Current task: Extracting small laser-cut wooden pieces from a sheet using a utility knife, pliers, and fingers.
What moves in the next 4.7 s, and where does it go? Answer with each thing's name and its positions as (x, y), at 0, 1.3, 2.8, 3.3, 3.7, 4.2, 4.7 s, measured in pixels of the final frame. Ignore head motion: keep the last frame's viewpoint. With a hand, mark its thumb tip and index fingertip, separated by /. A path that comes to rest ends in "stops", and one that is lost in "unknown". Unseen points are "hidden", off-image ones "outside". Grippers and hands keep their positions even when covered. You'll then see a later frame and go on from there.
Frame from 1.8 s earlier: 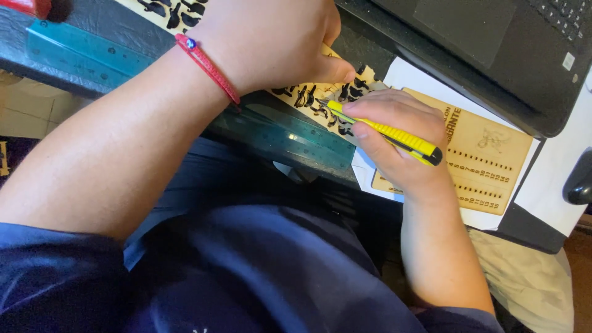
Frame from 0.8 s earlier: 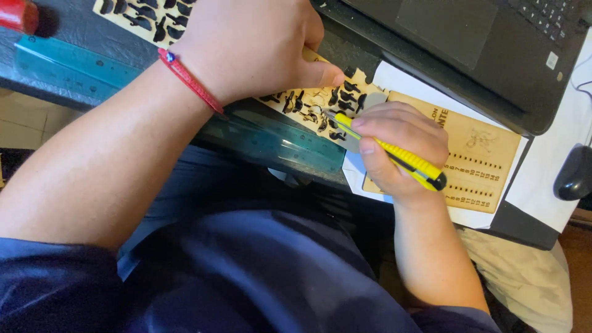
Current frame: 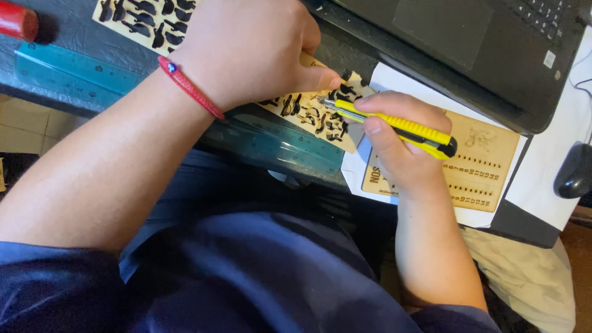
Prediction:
yellow utility knife: (388, 125) (386, 130) (378, 125) (411, 118) (393, 119) (384, 122) (381, 116)
left hand: (335, 80)/(277, 67) (336, 82)/(284, 68) (332, 63)/(283, 68) (335, 56)/(282, 65) (334, 54)/(281, 66) stops
right hand: (368, 120)/(358, 106) (363, 124)/(354, 112) (354, 123)/(348, 107) (398, 108)/(383, 97) (371, 110)/(362, 99) (359, 116)/(354, 103) (356, 110)/(349, 96)

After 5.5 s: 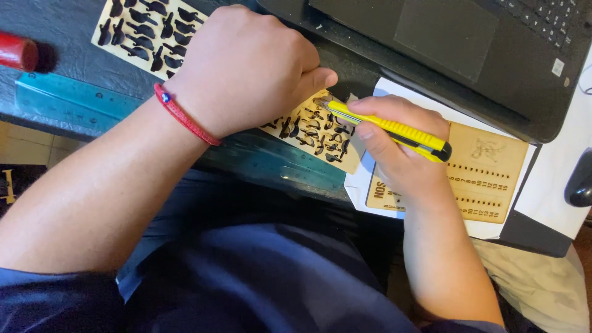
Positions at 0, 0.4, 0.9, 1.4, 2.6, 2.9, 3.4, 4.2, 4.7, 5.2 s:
yellow utility knife: (385, 127) (390, 123) (387, 123) (389, 124) (389, 131) (387, 131) (395, 134) (392, 128) (387, 128) (384, 123)
left hand: (335, 73)/(290, 78) (335, 71)/(288, 78) (335, 72)/(289, 78) (335, 73)/(289, 79) (334, 71)/(287, 78) (334, 69)/(289, 76) (334, 69)/(288, 77) (302, 69)/(269, 83) (309, 68)/(283, 75) (310, 63)/(289, 70)

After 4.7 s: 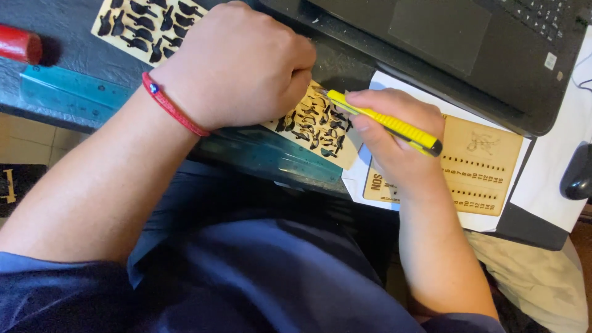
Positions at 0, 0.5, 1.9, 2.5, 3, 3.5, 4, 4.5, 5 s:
yellow utility knife: (383, 120) (381, 115) (383, 111) (383, 111) (390, 114) (397, 114) (391, 131) (391, 128) (377, 135)
laser-cut wooden sheet with cutouts: (232, 76) (234, 72) (234, 72) (234, 73) (234, 72) (232, 72) (232, 73) (258, 90) (254, 86)
left hand: (307, 62)/(281, 70) (308, 57)/(288, 65) (299, 64)/(290, 74) (298, 63)/(289, 74) (302, 65)/(284, 76) (297, 63)/(281, 79) (295, 61)/(283, 77) (313, 64)/(301, 73) (317, 63)/(305, 69)
right hand: (356, 116)/(351, 102) (353, 113)/(347, 96) (354, 112)/(349, 96) (357, 112)/(351, 94) (364, 112)/(357, 97) (371, 112)/(363, 99) (370, 122)/(363, 111) (370, 111)/(364, 100) (347, 116)/(356, 104)

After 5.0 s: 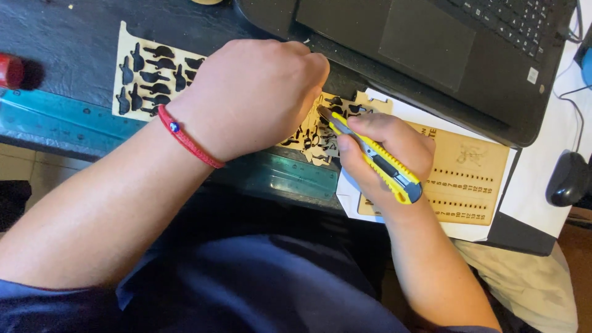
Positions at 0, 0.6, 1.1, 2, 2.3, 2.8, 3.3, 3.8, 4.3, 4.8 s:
yellow utility knife: (372, 154) (372, 156) (373, 153) (376, 157) (385, 147) (378, 150) (375, 144) (379, 148) (382, 140) (389, 141)
right hand: (342, 135)/(351, 123) (346, 137)/(350, 131) (347, 135)/(352, 125) (347, 137)/(350, 130) (361, 131)/(364, 121) (352, 131)/(357, 121) (349, 126)/(355, 116) (353, 130)/(356, 121) (351, 129)/(354, 117) (357, 128)/(359, 119)

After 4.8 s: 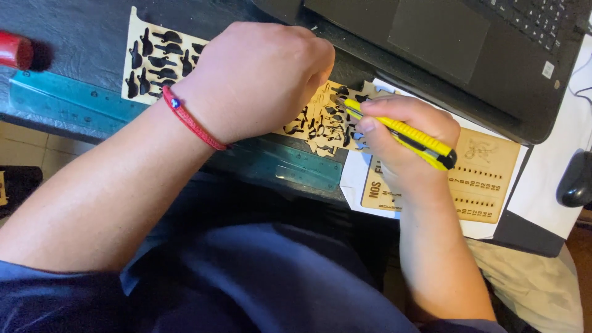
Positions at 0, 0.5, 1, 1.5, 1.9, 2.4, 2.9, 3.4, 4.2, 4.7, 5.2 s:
yellow utility knife: (395, 130) (385, 133) (389, 124) (375, 132) (384, 137) (386, 138) (389, 130) (459, 122) (454, 99) (418, 111) (412, 140)
laser-cut wooden sheet with cutouts: (257, 94) (257, 94) (254, 93) (255, 93) (256, 93) (256, 93) (257, 94) (261, 91) (270, 92) (263, 91) (259, 92)
left hand: (316, 69)/(303, 77) (316, 66)/(302, 80) (320, 68)/(306, 77) (318, 69)/(304, 79) (320, 66)/(303, 76) (318, 66)/(305, 77) (317, 65)/(305, 81) (320, 92)/(307, 89) (330, 88)/(318, 91) (312, 94)/(324, 81) (314, 97)/(318, 78)
right hand: (362, 117)/(365, 108) (352, 120)/(354, 107) (361, 106)/(362, 94) (346, 113)/(352, 97) (358, 117)/(360, 107) (358, 120)/(361, 109) (360, 117)/(360, 106) (448, 102)/(440, 79) (404, 92)/(443, 67) (388, 94)/(403, 82) (381, 124)/(376, 85)

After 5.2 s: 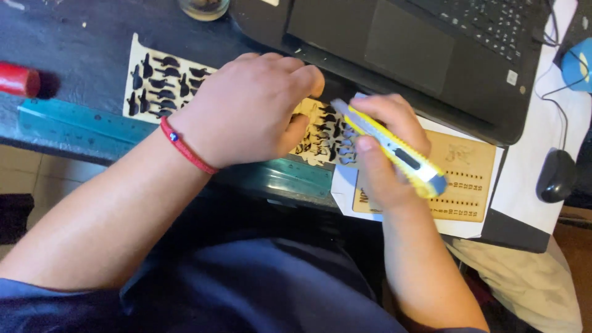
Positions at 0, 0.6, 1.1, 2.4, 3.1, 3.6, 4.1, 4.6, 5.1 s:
yellow utility knife: (392, 150) (380, 138) (378, 139) (375, 146) (368, 151) (379, 157) (384, 144) (453, 147) (557, 180)
laser-cut wooden sheet with cutouts: (252, 113) (245, 108) (245, 108) (249, 107) (251, 105) (253, 108) (255, 106) (258, 110) (385, 90)
left hand: (302, 115)/(305, 98) (298, 101)/(304, 100) (298, 100)/(305, 101) (297, 94)/(306, 99) (298, 94)/(308, 97) (302, 85)/(307, 95) (310, 131)/(307, 99) (306, 139)/(313, 95) (392, 94)/(335, 100)
right hand: (363, 137)/(357, 102) (355, 130)/(344, 119) (351, 131)/(340, 118) (346, 137)/(338, 124) (342, 135)/(339, 123) (348, 140)/(348, 127) (359, 129)/(352, 118) (440, 143)/(452, 127) (540, 169)/(558, 147)

